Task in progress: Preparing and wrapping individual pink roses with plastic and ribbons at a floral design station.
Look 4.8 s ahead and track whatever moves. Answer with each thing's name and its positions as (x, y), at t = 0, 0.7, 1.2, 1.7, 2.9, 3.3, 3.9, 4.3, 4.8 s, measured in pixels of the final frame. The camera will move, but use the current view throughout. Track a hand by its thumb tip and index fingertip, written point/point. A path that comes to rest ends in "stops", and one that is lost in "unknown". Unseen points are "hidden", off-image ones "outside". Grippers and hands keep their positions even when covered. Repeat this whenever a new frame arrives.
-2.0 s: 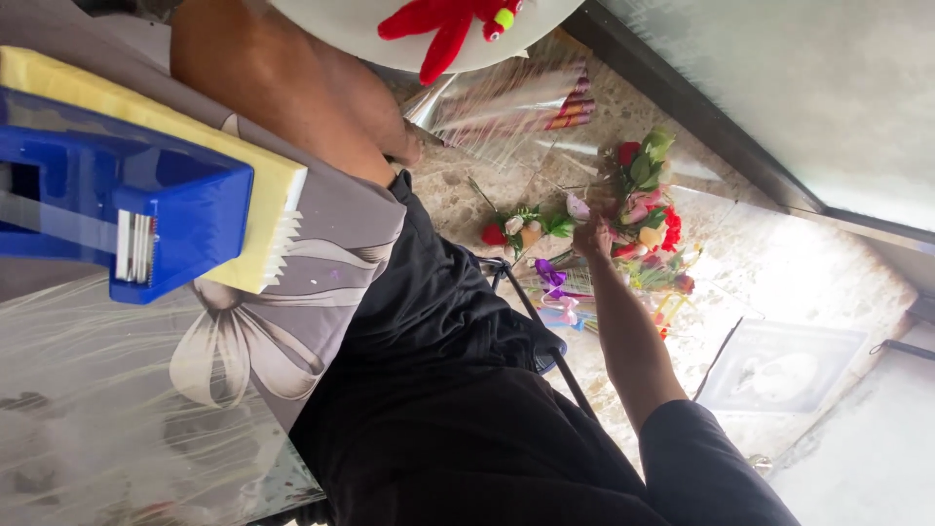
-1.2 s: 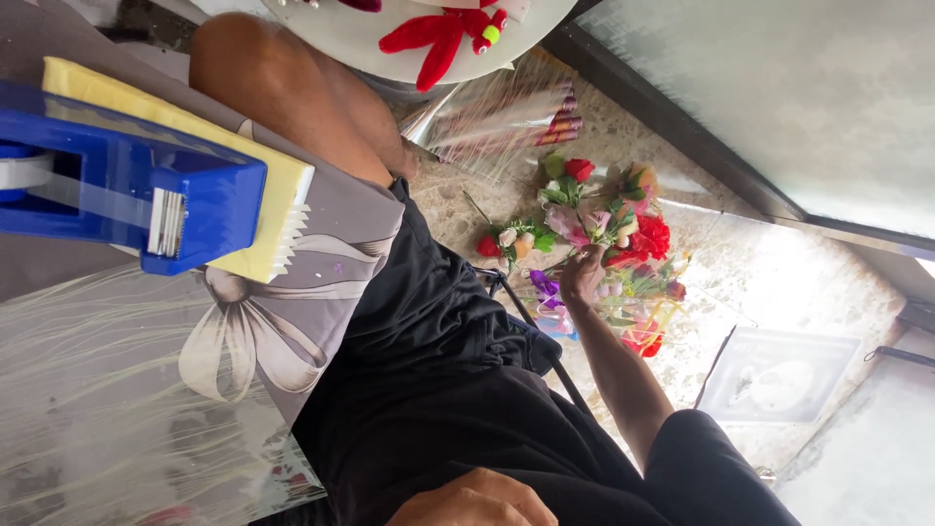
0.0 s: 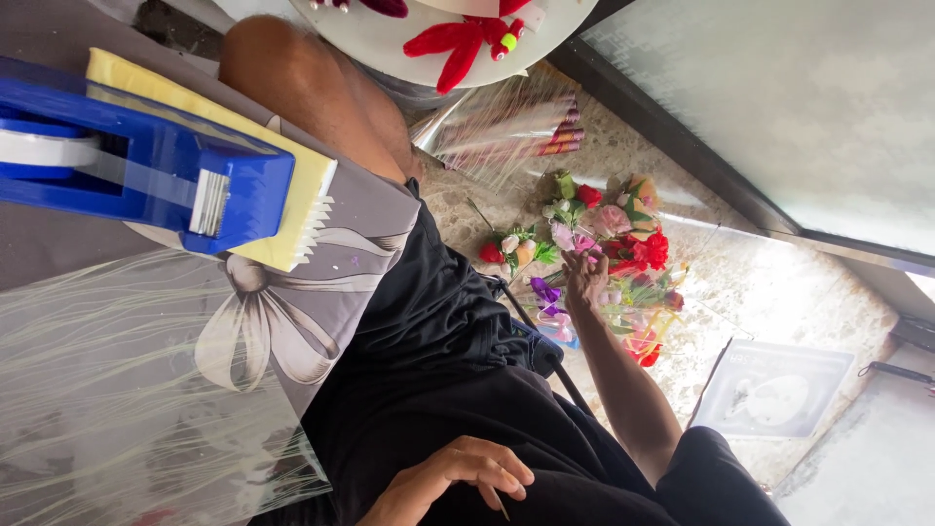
pink and peach rose sprig: (619, 219) (616, 197) (507, 304) outside outside outside outside outside outside
clear striped cellophane sheet: (146, 394) (146, 394) (146, 394) (146, 394) (146, 394) (146, 394) (146, 394) (129, 378) (111, 367)
left hand: (456, 512)/(515, 489) outside/(458, 474) outside/(321, 494) outside outside outside outside outside outside
right hand: (585, 247)/(587, 251) (573, 238)/(571, 234) (492, 368)/(476, 363) outside outside outside (198, 520)/(197, 505) (184, 511)/(183, 495) (132, 503)/(128, 499)

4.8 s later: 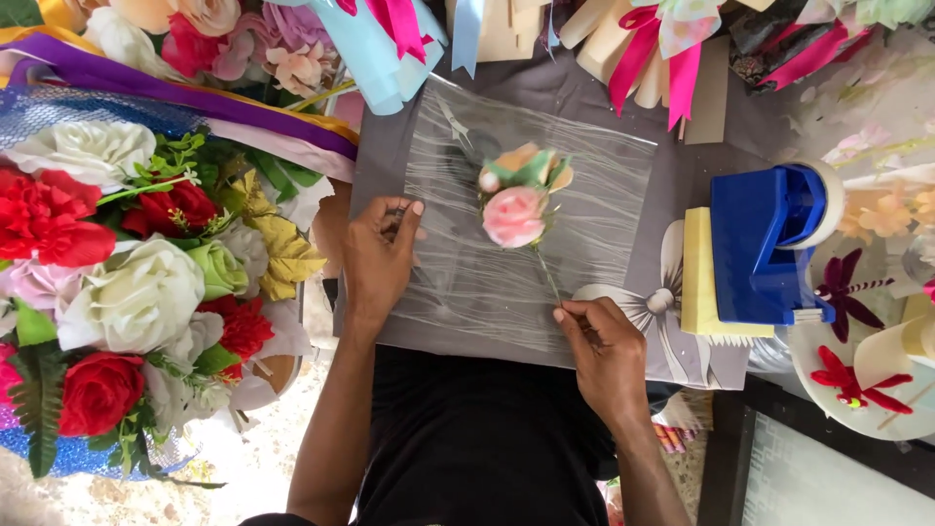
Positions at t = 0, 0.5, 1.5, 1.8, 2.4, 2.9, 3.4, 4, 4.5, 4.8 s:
clear striped cellophane sheet: (519, 226) (515, 221) (512, 219) (523, 219) (534, 220) stops
left hand: (416, 206)/(416, 209) (411, 218)/(411, 220) (379, 210)/(418, 222) (409, 228)/(422, 220) (436, 237)/(438, 219) (442, 240)/(444, 221) (439, 240)/(444, 228) (431, 236)/(435, 230) (423, 233)/(428, 223) (426, 239)/(431, 231)
right hand: (560, 311)/(558, 307) (560, 314)/(561, 293) (549, 315)/(562, 290) (534, 318)/(555, 297) (442, 251)/(446, 235) (466, 251)/(456, 239) (461, 253)/(452, 238) (453, 248)/(444, 233) (447, 247)/(441, 236) (444, 245)/(433, 237)

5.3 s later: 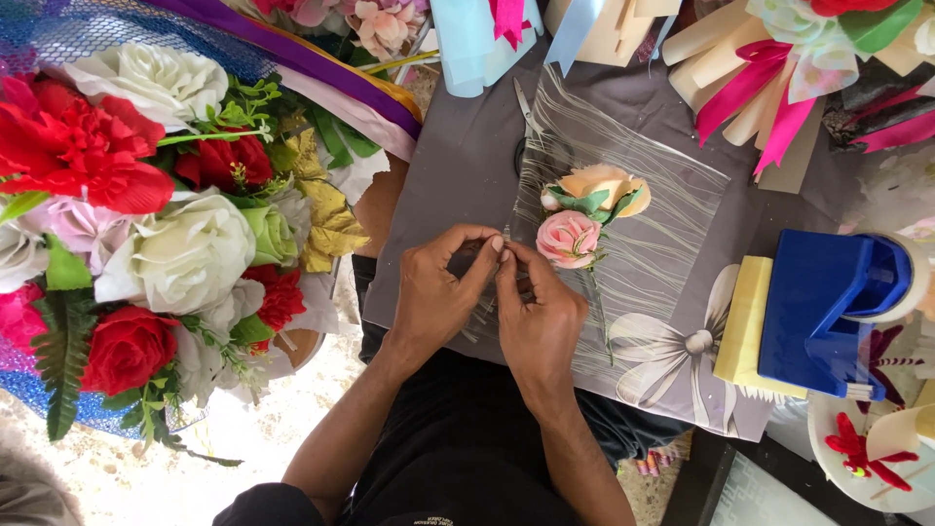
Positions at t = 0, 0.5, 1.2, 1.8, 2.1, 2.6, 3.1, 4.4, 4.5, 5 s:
clear striped cellophane sheet: (602, 241) (603, 240) (604, 234) (596, 233) (596, 233) (596, 233) (595, 232) (572, 236) stops
left hand: (496, 239)/(501, 237) (509, 244)/(512, 219) (501, 234)/(503, 218) (486, 235)/(483, 221) (480, 233)/(480, 226) (479, 229)/(482, 226) (483, 233)/(485, 234) (430, 385)/(428, 388) (417, 354)/(418, 356) (463, 298)/(423, 244)
right hand: (514, 256)/(503, 244) (527, 254)/(531, 246) (525, 242)/(525, 235) (508, 239)/(516, 222) (498, 237)/(510, 220) (496, 238)/(503, 219) (498, 238)/(505, 216) (523, 371)/(543, 371) (565, 359)/(572, 361) (603, 335)/(609, 327)

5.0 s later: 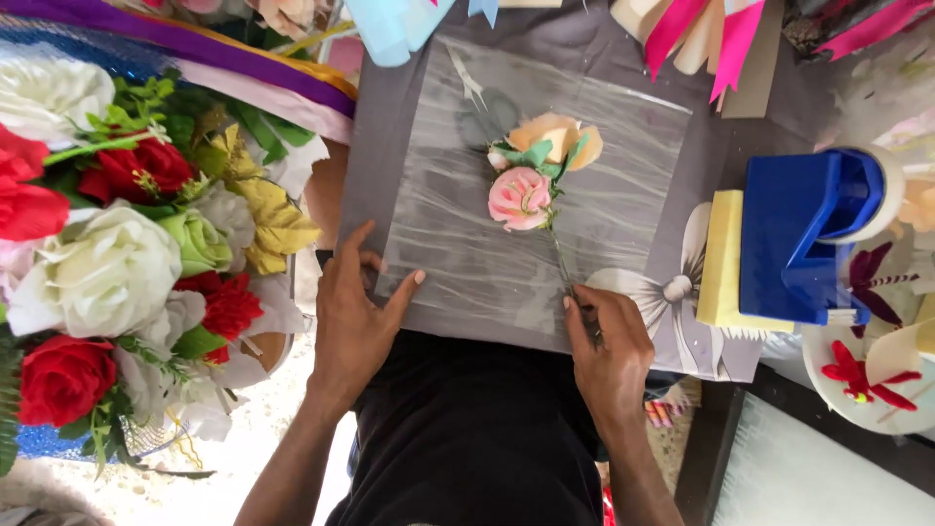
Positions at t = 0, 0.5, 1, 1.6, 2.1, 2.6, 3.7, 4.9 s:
pink and peach rose sprig: (535, 181) (533, 183) (538, 185) (542, 187) (549, 189) (544, 188) (557, 184) (557, 185)
clear striped cellophane sheet: (529, 202) (541, 202) (558, 196) (569, 182) stops
left hand: (420, 278)/(370, 228) (437, 258)/(453, 244) (506, 326)/(537, 232) (537, 247)/(520, 237) (592, 181)/(551, 192) (584, 158)/(546, 178) (585, 142)/(548, 164) (590, 136)/(551, 158)
right hand: (569, 295)/(575, 286) (579, 294)/(579, 284) (585, 298)/(578, 286) (583, 299)/(583, 280) (583, 301)/(585, 289) (588, 301)/(588, 289) (599, 332)/(625, 310) (635, 307)/(643, 294)

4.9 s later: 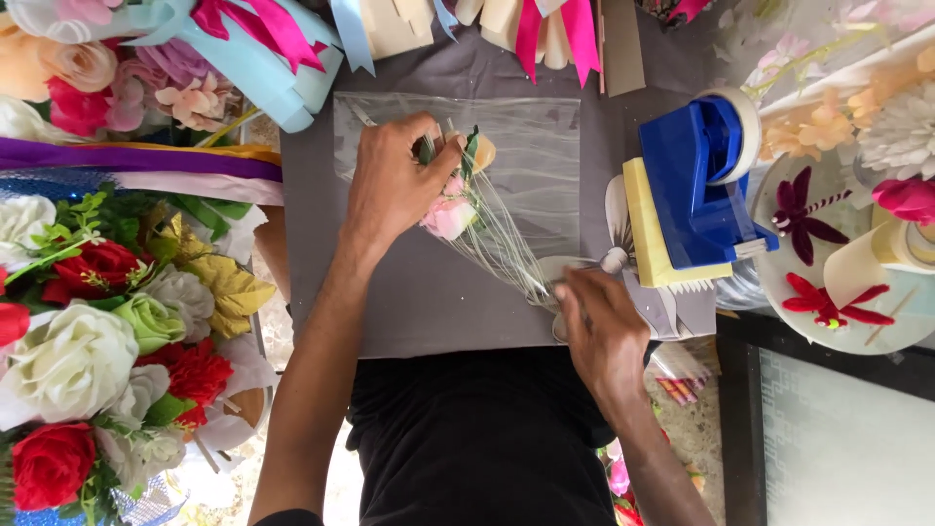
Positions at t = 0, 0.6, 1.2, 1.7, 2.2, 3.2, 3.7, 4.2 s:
clear striped cellophane sheet: (482, 190) (480, 186) (472, 185) (430, 189) (431, 188) (429, 191) (439, 192) (447, 196)
left hand: (464, 145)/(436, 173) (458, 150)/(433, 178) (456, 148)/(433, 178) (454, 150)/(433, 174) (456, 148)/(439, 172) (433, 122)/(426, 183) (446, 145)/(439, 149) (433, 134)/(446, 162)
right hand: (556, 286)/(562, 272) (528, 179)/(585, 151) (523, 177)/(533, 160) (490, 211)/(465, 178) (485, 198)/(488, 155) (451, 221)/(442, 182) (458, 247)/(476, 202) (500, 230)/(502, 199)

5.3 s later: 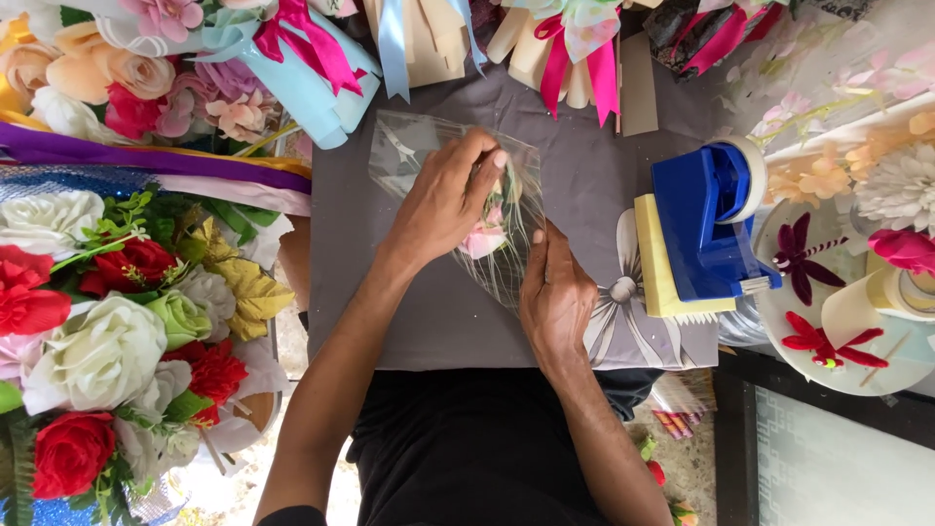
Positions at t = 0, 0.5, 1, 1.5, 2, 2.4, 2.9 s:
left hand: (501, 159)/(495, 165) (502, 142)/(496, 151) (504, 142)/(498, 149) (483, 188)/(466, 169) (493, 172)/(475, 189) (489, 157)/(470, 185) (479, 170)/(472, 194)
right hand: (541, 239)/(538, 224) (508, 238)/(533, 188) (486, 240)/(499, 199) (483, 242)/(499, 197) (503, 242)/(567, 200) (512, 252)/(510, 212) (511, 247)/(513, 202)

